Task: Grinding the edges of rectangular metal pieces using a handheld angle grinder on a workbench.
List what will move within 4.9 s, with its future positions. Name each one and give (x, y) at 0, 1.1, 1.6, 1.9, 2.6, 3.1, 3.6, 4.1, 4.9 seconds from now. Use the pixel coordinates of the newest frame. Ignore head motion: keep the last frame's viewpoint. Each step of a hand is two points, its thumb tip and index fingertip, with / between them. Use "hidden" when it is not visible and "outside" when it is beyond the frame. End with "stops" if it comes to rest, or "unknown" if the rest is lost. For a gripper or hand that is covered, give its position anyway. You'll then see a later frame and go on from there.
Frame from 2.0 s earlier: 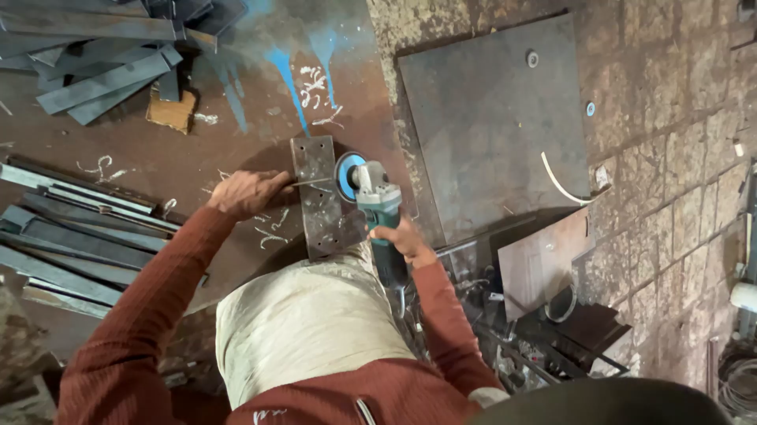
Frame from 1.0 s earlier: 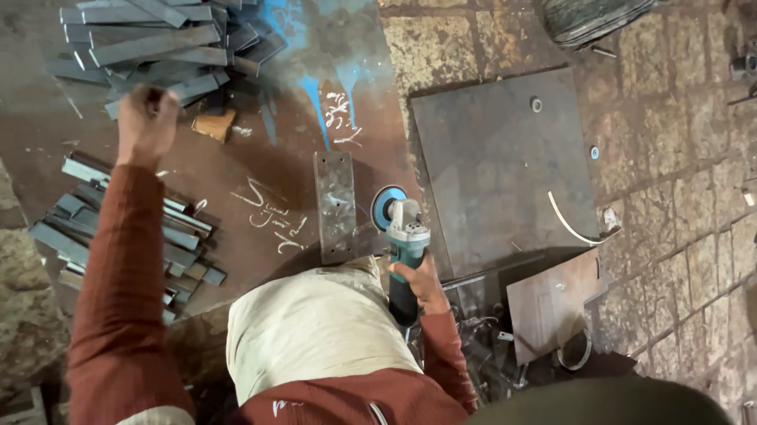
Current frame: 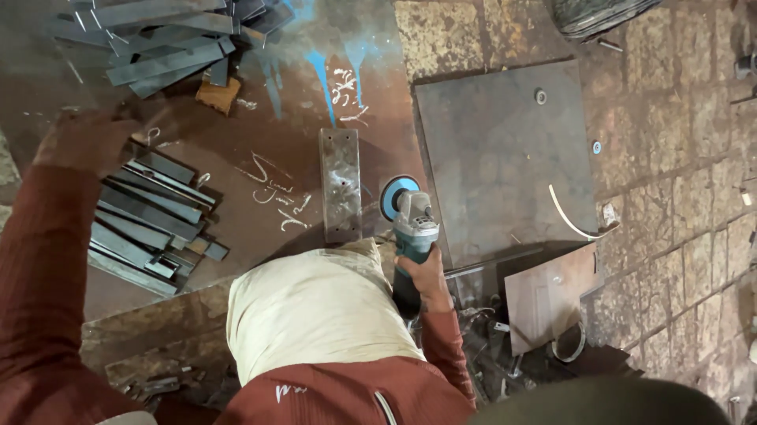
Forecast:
teal angle grinder with blue disc: (413, 241) (415, 232) (411, 231) (399, 223) (386, 215) (403, 215) (410, 222) (418, 248) (396, 243)
flat grey metal strip: hidden hidden hidden hidden hidden hidden hidden (270, 143) (318, 172)
bunch of grey metal strips: (140, 218) (136, 196) (150, 190) (152, 188) (153, 187) (164, 178) (167, 165) (160, 163) (160, 163)
left hand: (130, 153)/(138, 136) (180, 182)/(136, 167) (187, 228)/(118, 236) (188, 211)/(133, 228) (234, 194)/(159, 177) (213, 197)/(206, 146) (208, 154)/(204, 130) (256, 143)/(260, 131) (320, 171)/(319, 166)
right hand: (398, 258)/(411, 241) (400, 252)/(406, 233) (396, 249)/(406, 226) (386, 243)/(399, 218) (374, 238)/(374, 218) (387, 237)/(391, 216) (393, 243)/(399, 226) (401, 266)/(416, 245) (387, 257)/(392, 240)

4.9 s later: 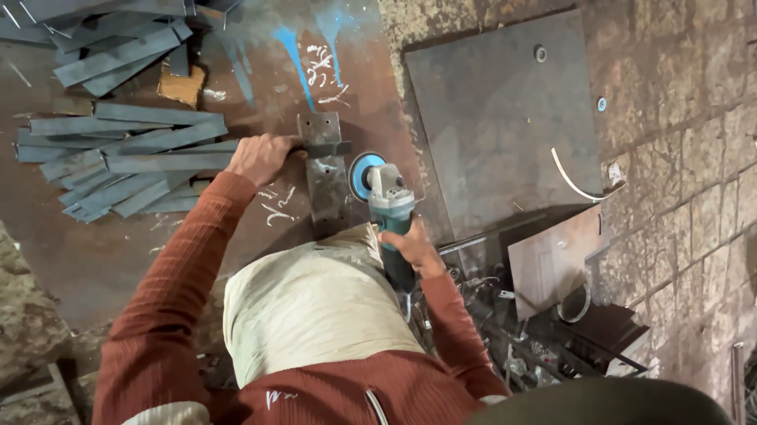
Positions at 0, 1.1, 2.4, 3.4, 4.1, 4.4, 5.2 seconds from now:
teal angle grinder with blue disc: (392, 218) (394, 218) (379, 207) (381, 201) (381, 200) (384, 208) (396, 215)
flat grey metal strip: (300, 151) (299, 156) (292, 154) (294, 152) (292, 152) (291, 151) (293, 166)
left hand: (302, 150)/(300, 144) (298, 166)/(287, 157) (294, 153)/(289, 152) (292, 154)/(287, 149) (293, 154)/(283, 152) (294, 146)/(277, 154) (302, 174)/(284, 169)
right hand: (383, 235)/(387, 216) (384, 237)/(386, 218) (368, 226)/(368, 205) (373, 219)/(370, 199) (371, 219)/(370, 198) (374, 228)/(375, 207) (394, 232)/(386, 220)

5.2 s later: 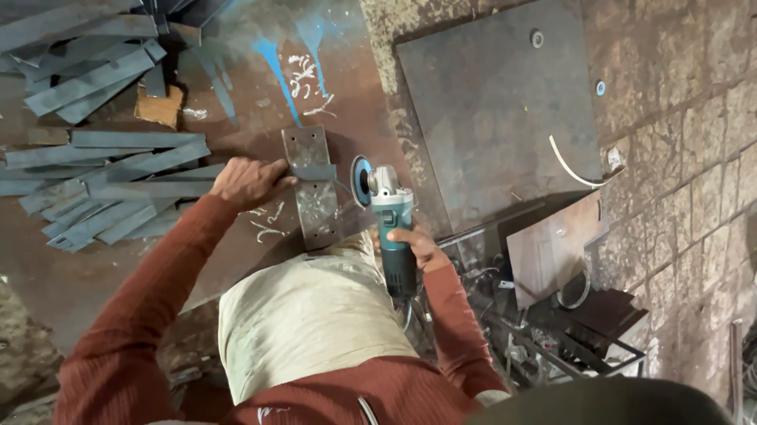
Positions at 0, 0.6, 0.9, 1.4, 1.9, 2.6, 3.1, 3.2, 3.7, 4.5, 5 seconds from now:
teal angle grinder with blue disc: (392, 218) (381, 216) (384, 228) (403, 234) (403, 233) (383, 224) (378, 218) (375, 216) (375, 219) (384, 225) (379, 221)
left hand: (294, 182)/(277, 176) (298, 184)/(276, 176) (296, 184)/(275, 176) (289, 168)/(295, 174) (275, 173)/(267, 146) (291, 173)/(281, 167) (293, 174)/(283, 167) (294, 175)/(281, 171) (293, 174)/(279, 168) (287, 179)/(273, 174) (286, 170)/(284, 165)
right hand: (390, 236)/(381, 224) (385, 229)/(371, 227) (385, 244)/(372, 235) (400, 251)/(393, 235) (396, 253)/(397, 227) (374, 245)/(375, 224) (367, 238)/(367, 215) (365, 236)/(366, 210) (366, 239)/(367, 213) (374, 245)/(373, 225) (372, 241)/(368, 223)

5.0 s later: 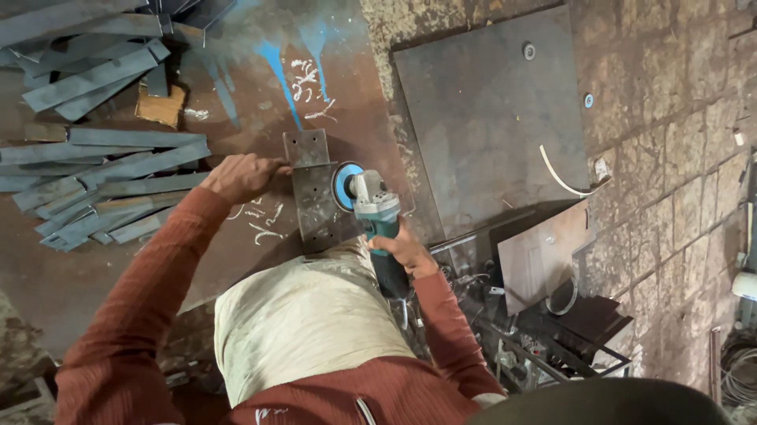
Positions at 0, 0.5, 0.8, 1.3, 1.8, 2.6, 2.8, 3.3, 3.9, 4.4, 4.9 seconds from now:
teal angle grinder with blue disc: (380, 223) (374, 211) (374, 216) (383, 221) (383, 217) (381, 211) (383, 212) (398, 221) (394, 229) (383, 222) (384, 231)
left hand: (288, 171)/(286, 166) (287, 165)/(286, 158) (285, 164)/(283, 160) (284, 176)/(275, 167) (286, 178)/(274, 171) (289, 183)/(278, 177) (289, 181)/(279, 176) (301, 193)/(308, 197) (287, 174)/(283, 161) (289, 175)/(286, 169) (286, 179)/(277, 175)
right hand: (372, 243)/(368, 225) (365, 231)/(362, 209) (366, 236)/(362, 212) (375, 241)/(371, 219) (377, 236)/(372, 214) (378, 228)/(375, 205) (375, 230)/(371, 207) (389, 239)/(392, 218) (382, 249)/(383, 225) (375, 245)/(374, 223) (376, 252)/(376, 230)

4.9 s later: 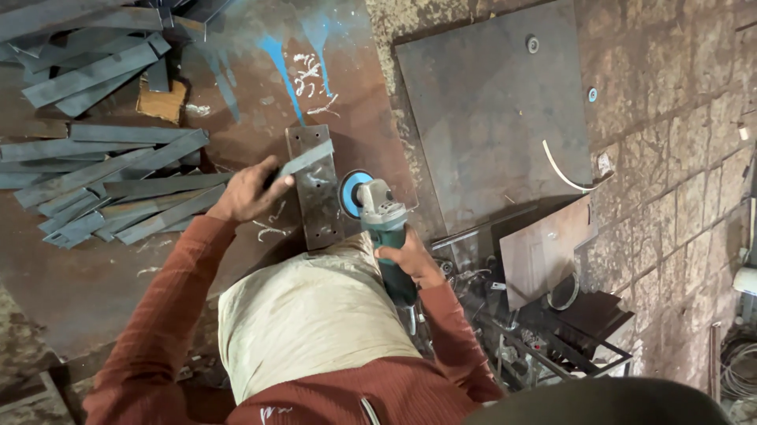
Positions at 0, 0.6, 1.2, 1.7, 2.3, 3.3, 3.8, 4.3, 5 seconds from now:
teal angle grinder with blue disc: (386, 231) (397, 236) (401, 238) (397, 236) (405, 240) (384, 229) (377, 225) (378, 228) (377, 220)
flat grey metal strip: (289, 168) (214, 96) outside (43, 6) (43, 6) (43, 6) hidden hidden hidden
flat grey metal strip: (65, 149) (65, 149) (68, 147) (71, 145) (302, 171) (293, 180) stops
left hand: (288, 179)/(279, 175) (212, 126)/(199, 92) (70, 38)/(76, 16) (185, 158)/(179, 137) (299, 172)/(296, 164) (294, 183)/(288, 175) stops
right hand: (378, 252)/(378, 230) (386, 256)/(383, 234) (390, 257)/(390, 232) (386, 255)/(387, 234) (393, 259)/(398, 235) (375, 250)/(373, 231) (369, 246)/(366, 225) (371, 248)/(367, 224) (369, 242)/(367, 220)

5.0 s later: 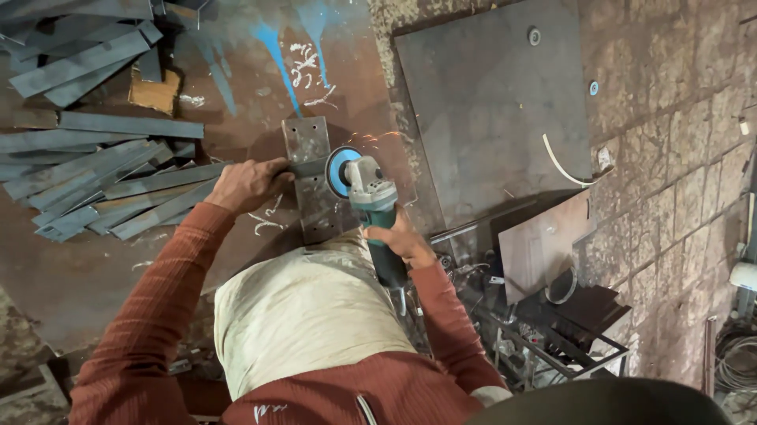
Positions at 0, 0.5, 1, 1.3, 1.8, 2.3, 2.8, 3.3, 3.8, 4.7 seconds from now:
teal angle grinder with blue disc: (375, 211) (382, 230) (380, 218) (381, 225) (376, 210) (379, 220) (381, 214) (383, 216) (379, 206) (399, 221)
left hand: (292, 176)/(286, 169) (291, 179)/(277, 168) (287, 180)/(281, 170) (286, 170)/(286, 164) (288, 167)/(286, 161) (286, 169)/(275, 159) (287, 179)/(278, 167) (283, 179)/(277, 170) (282, 175)/(278, 168) (299, 189)/(304, 195)
right hand: (366, 234)/(365, 212) (373, 251)/(372, 231) (372, 241)/(370, 219) (372, 247)/(368, 227) (366, 231)/(365, 207) (369, 241)/(369, 216) (372, 238)/(368, 215) (378, 235)/(373, 213) (378, 225)/(368, 215) (389, 238)/(391, 219)

